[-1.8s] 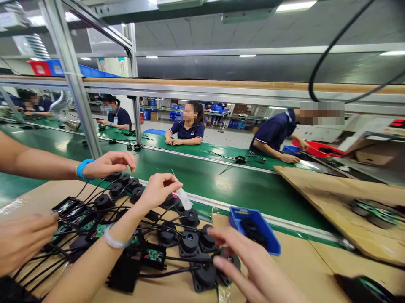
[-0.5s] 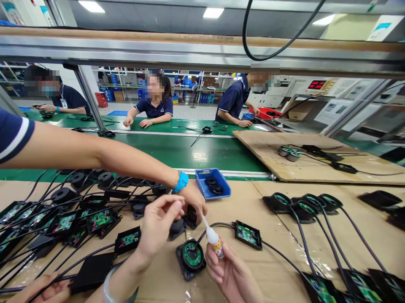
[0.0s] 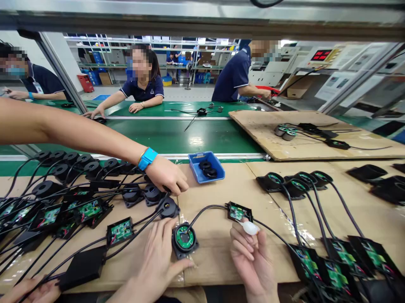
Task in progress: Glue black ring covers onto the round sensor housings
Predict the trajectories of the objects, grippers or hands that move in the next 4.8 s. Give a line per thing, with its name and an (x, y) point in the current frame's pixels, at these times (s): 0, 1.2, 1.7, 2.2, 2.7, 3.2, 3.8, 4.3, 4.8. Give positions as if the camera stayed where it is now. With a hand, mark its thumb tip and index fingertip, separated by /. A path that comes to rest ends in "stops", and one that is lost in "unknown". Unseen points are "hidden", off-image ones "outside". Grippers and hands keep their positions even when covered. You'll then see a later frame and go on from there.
small white glue bottle: (249, 227) (242, 235) (230, 239) (225, 240) (225, 240) (223, 239) (222, 239) (234, 239) (226, 242)
left hand: (187, 260)/(180, 222) (176, 239)/(186, 225) (175, 241)/(191, 229) (178, 240)/(192, 229) stops
right hand: (261, 232)/(251, 226) (244, 232)/(237, 223) (220, 241)/(223, 221) (218, 244)/(218, 231) (217, 242)/(217, 232) (217, 242)/(215, 231) (215, 242)/(215, 232) (233, 241)/(228, 227) (220, 244)/(218, 233)

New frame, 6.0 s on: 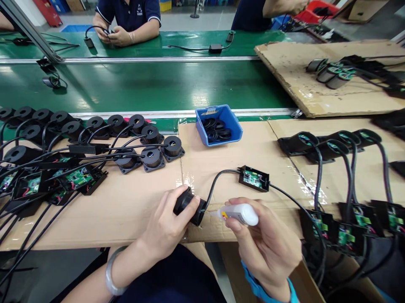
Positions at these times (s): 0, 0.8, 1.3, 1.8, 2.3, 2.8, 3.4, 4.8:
small white glue bottle: (239, 214) (238, 219) (259, 221) (246, 222) (232, 223) (230, 224) (230, 225) (229, 220)
left hand: (184, 207)/(198, 198) (183, 207)/(199, 198) (181, 208)/(195, 197) (220, 233)/(196, 203) stops
right hand: (229, 216)/(229, 206) (229, 221)/(229, 212) (250, 223)/(249, 211) unknown

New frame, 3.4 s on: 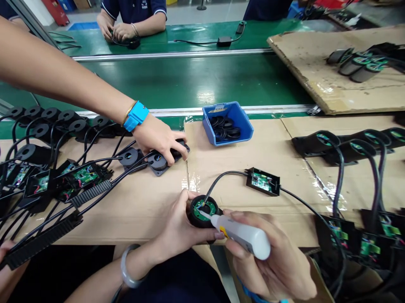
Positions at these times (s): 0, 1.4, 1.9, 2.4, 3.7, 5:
small white glue bottle: (242, 235) (241, 230) (243, 232) (285, 228) (173, 115) (173, 115)
round black sensor housing with cable and circuit box: (203, 212) (204, 212) (204, 212) (203, 212) (164, 187) (162, 191)
left hand: (227, 240)/(202, 204) (228, 238)/(203, 204) (228, 241)/(203, 205) (224, 236)/(201, 202) (165, 193)/(161, 179) (153, 186)/(161, 161)
right hand: (229, 232)/(234, 215) (228, 229)/(229, 205) (229, 227)/(233, 207) (280, 232)/(285, 212) (175, 116)/(179, 109) (168, 195)/(171, 161)

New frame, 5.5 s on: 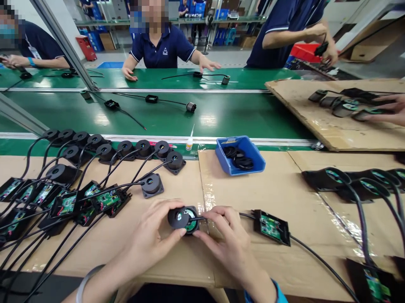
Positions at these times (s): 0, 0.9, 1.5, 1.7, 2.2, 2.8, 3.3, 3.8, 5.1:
black ring cover: (179, 218) (187, 215) (188, 215) (188, 216) (187, 216) (184, 218) (187, 214) (186, 215) hidden
left hand: (180, 228)/(184, 208) (192, 228)/(197, 227) (187, 226)/(196, 227) (195, 233)/(191, 232) (180, 234)/(191, 232) (188, 211)/(194, 203) (198, 208)/(193, 215) (195, 209)/(194, 214) unknown
right hand: (200, 227)/(203, 217) (207, 224)/(205, 216) (210, 228)/(205, 217) (209, 236)/(198, 230) (188, 243)/(182, 232) (193, 242)/(186, 229) (190, 242)/(181, 231) (196, 251)/(185, 241) (145, 215)/(157, 207)

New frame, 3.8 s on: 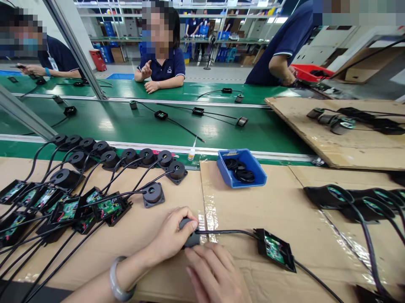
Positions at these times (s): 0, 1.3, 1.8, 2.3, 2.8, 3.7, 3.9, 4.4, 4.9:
round black sensor housing with cable and circuit box: (189, 231) hidden hidden (188, 236) (186, 230) (183, 188) (188, 189) stops
black ring cover: (187, 226) hidden hidden (188, 231) (186, 229) (185, 186) (188, 186) stops
round black sensor housing with cable and circuit box: (328, 197) (328, 197) (328, 197) (328, 197) (328, 197) (328, 197) (328, 197) (333, 191) (280, 239)
right hand: (197, 266)/(185, 254) (145, 224)/(158, 216) unknown

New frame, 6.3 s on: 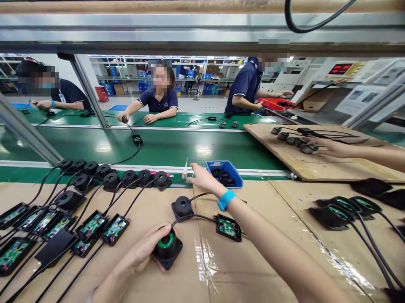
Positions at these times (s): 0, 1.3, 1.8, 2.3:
small white glue bottle: (185, 173) (238, 257) (235, 249) (234, 248)
round black sensor housing with cable and circuit box: (167, 246) (177, 256) stops
left hand: (173, 224)/(175, 236) (176, 273)/(185, 241) stops
right hand: (184, 174)/(185, 169) (238, 254)/(232, 248) (231, 246)/(228, 243) (224, 246)/(222, 240)

